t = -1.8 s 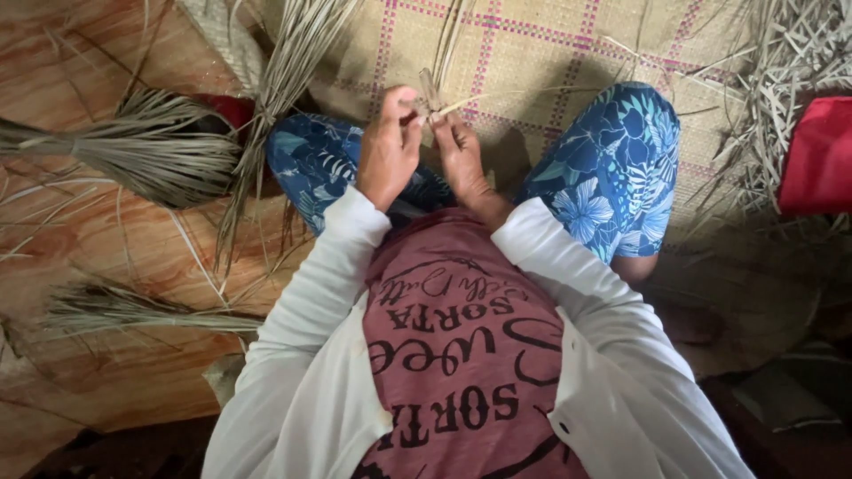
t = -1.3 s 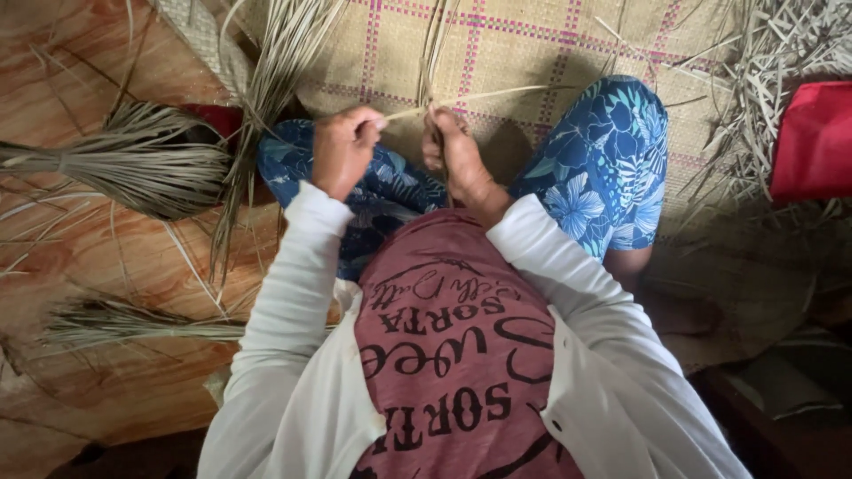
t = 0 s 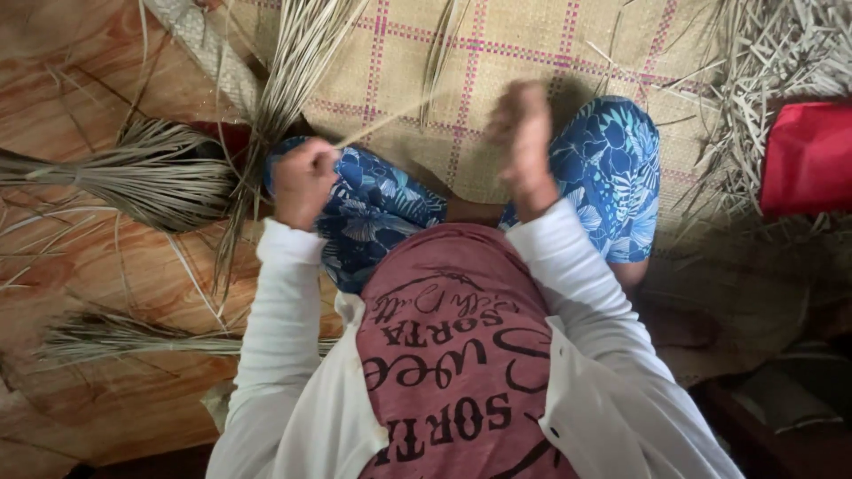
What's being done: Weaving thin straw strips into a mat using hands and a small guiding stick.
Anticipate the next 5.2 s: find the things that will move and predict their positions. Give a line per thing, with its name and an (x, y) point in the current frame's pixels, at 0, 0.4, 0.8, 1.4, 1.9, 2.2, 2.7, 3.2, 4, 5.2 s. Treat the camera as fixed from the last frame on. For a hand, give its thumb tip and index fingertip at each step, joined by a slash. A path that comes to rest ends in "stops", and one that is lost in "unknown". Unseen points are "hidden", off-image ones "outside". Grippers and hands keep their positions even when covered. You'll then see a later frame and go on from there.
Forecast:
flat bamboo guiding stick: (513, 120) (402, 165) (471, 128) (448, 119) (836, 41) (648, 103) (440, 172) (421, 177) (433, 163) (478, 186)
thin pale straw strip: (393, 117) (455, 88) (419, 133) (431, 79) (526, 97) (550, 98) (425, 119) (474, 116) (466, 99) (590, 113)
left hand: (342, 156)/(344, 158) (389, 162)/(400, 169) (383, 167)/(397, 173) (408, 140)/(418, 142) (306, 164)/(315, 160) (258, 198)/(263, 197) (398, 174)/(410, 176) (400, 188)/(410, 200) (404, 186)/(399, 166) (408, 142)/(411, 134)
right hand: (519, 88)/(506, 104) (406, 166)/(405, 162) (446, 111)/(426, 122) (420, 127)/(417, 117) (789, 20)/(764, 15) outside (448, 169)/(431, 161) (422, 173)/(415, 172) (432, 151)/(430, 166) (473, 161)/(465, 169)

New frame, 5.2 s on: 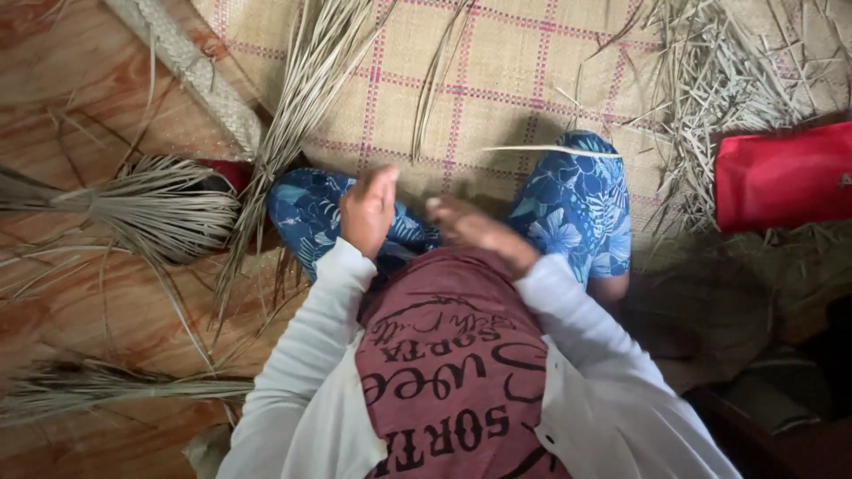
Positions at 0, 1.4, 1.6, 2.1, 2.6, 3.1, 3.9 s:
flat bamboo guiding stick: (455, 220) (388, 189) (410, 204) (418, 199) (407, 197) (405, 214) (401, 218)
thin pale straw strip: (549, 149) (468, 160) (456, 154) (383, 192) (421, 180) (421, 174) (425, 153)
left hand: (393, 177)/(396, 169) (376, 196)/(372, 193) (351, 203)/(344, 199) (235, 259)/(235, 264) (327, 202)/(282, 172) (384, 216)/(386, 214) (388, 222)/(388, 215)
right hand: (450, 197)/(442, 204) (392, 190)/(393, 205) (402, 179)/(403, 196) (413, 175)/(410, 192) (408, 197)/(410, 207) (396, 198)/(402, 213) (392, 207)/(397, 216)

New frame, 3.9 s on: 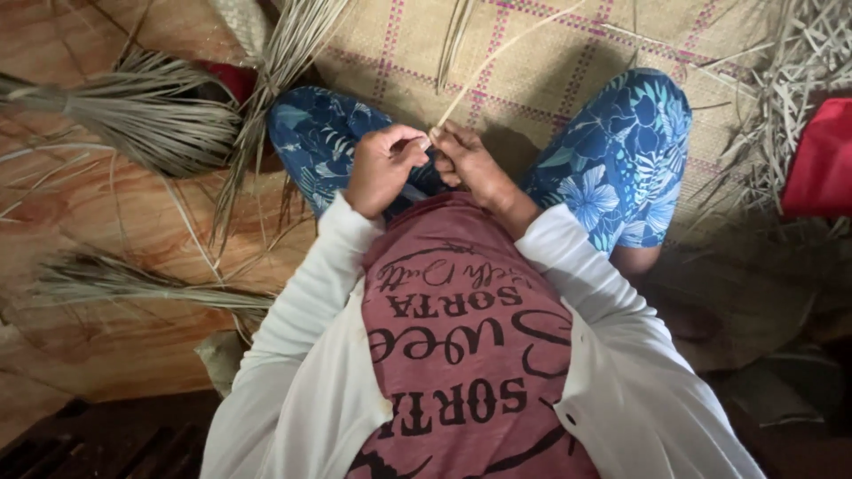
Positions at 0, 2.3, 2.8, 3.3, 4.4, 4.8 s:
flat bamboo guiding stick: (442, 146) hidden hidden hidden (590, 71) (586, 71)
thin pale straw strip: (482, 67) hidden (625, 69) outside hidden hidden
left hand: (426, 150)/(428, 141) (455, 44)/outside (578, 73)/(573, 74) (468, 62)/(469, 72) (298, 71)/(298, 63) (320, 36)/(314, 16)

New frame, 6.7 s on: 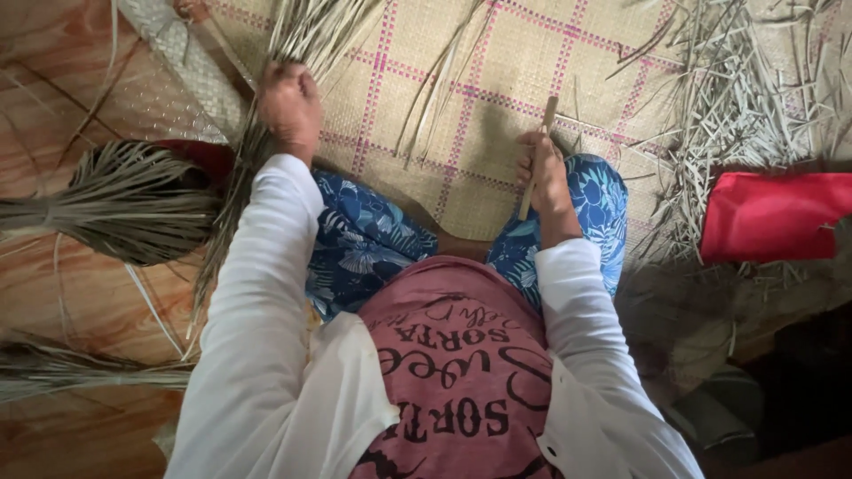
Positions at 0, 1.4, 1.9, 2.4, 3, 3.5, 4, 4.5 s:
flat bamboo guiding stick: (538, 156) (471, 102) (435, 73) (479, 83) (457, 148) (414, 169) (447, 178) (455, 162)
thin pale straw strip: hidden (379, 56) (406, 55) (402, 52) (415, 97) (453, 131) (434, 169) (487, 132)
small bunch of loose straw strips: (439, 77) (439, 77) (436, 46) (508, 45) (516, 126) stops
left hand: (302, 76)/(306, 79) (362, 107)/(365, 100) (403, 109)/(409, 110) (398, 106)/(399, 107) (391, 154)/(393, 141) (408, 181)/(412, 182) (407, 170)/(411, 172) (410, 178)/(408, 158)
right hand: (542, 133)/(524, 141) (462, 99)/(456, 108) (422, 78)/(429, 92) (481, 99)/(481, 101) (463, 159)/(456, 148) (417, 174)/(416, 182) (450, 162)/(442, 197) (460, 161)/(457, 191)

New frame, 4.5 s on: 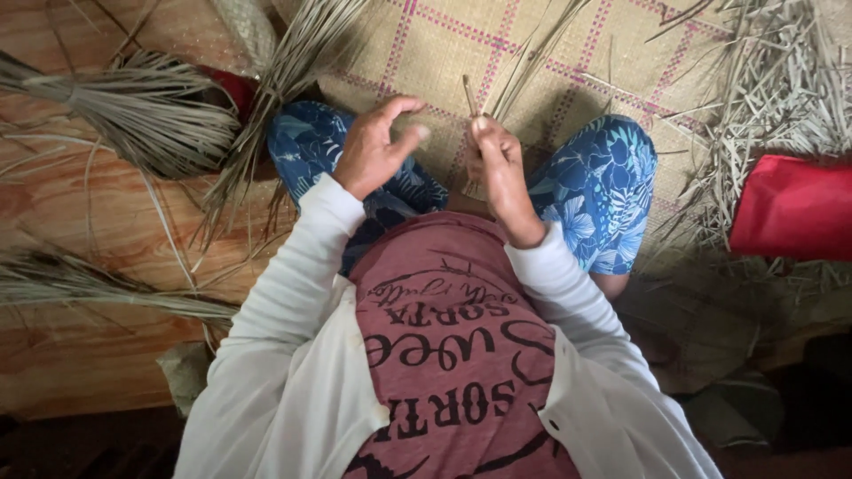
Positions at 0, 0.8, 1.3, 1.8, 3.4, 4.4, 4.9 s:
flat bamboo guiding stick: (475, 117) (467, 121) (506, 105) (466, 103) (465, 130) (463, 141) (459, 145)
thin pale straw strip: (513, 87) (510, 79) (557, 68) (524, 75) (496, 91) (421, 131) (433, 106)
left hand: (426, 131)/(426, 109) (430, 117)/(431, 123) (428, 117)/(426, 112) (458, 118)/(459, 121) (365, 65)/(368, 56) (426, 84)/(427, 70) (410, 71)/(417, 61)
right hand: (481, 117)/(474, 150) (473, 123)/(472, 157) (509, 97)/(500, 132) (470, 112)/(460, 133) (466, 148)/(459, 125) (438, 141)/(433, 145) (438, 138)/(433, 149)

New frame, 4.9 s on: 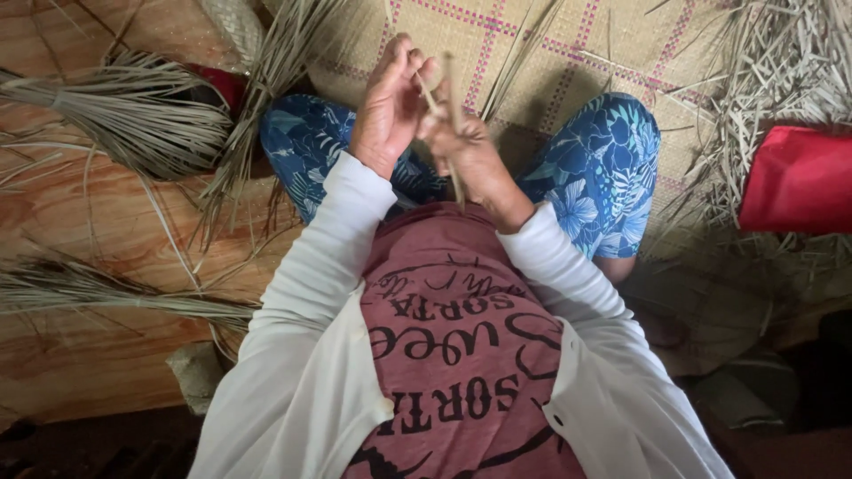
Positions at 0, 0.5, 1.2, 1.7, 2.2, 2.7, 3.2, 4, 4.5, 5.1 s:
flat bamboo guiding stick: (454, 130) (686, 112) (555, 99) (513, 146) (685, 65) (777, 119) (466, 66) (439, 68) (427, 81) (410, 114)
thin pale straw strip: (425, 90) (522, 39) (473, 78) (555, 90) (409, 48) (470, 28) (503, 47) (563, 81) (552, 54) (490, 59)
left hand: (399, 55)/(406, 43) (335, 26)/(352, 19) (383, 65)/(377, 54) (444, 97)/(445, 87) (409, 90)/(406, 76) (414, 95)/(418, 84) (450, 86)/(449, 87) (411, 87)/(410, 77) (415, 94)/(412, 96) (392, 65)/(387, 66)
right hand: (431, 124)/(427, 136) (733, 65)/(726, 66) (539, 77)/(534, 65) (518, 110)/(508, 123) (682, 56)/(681, 80) (769, 103)/(762, 148) (470, 92)/(472, 84) (438, 95)/(437, 91) (424, 100)/(429, 114) (417, 135)/(411, 127)

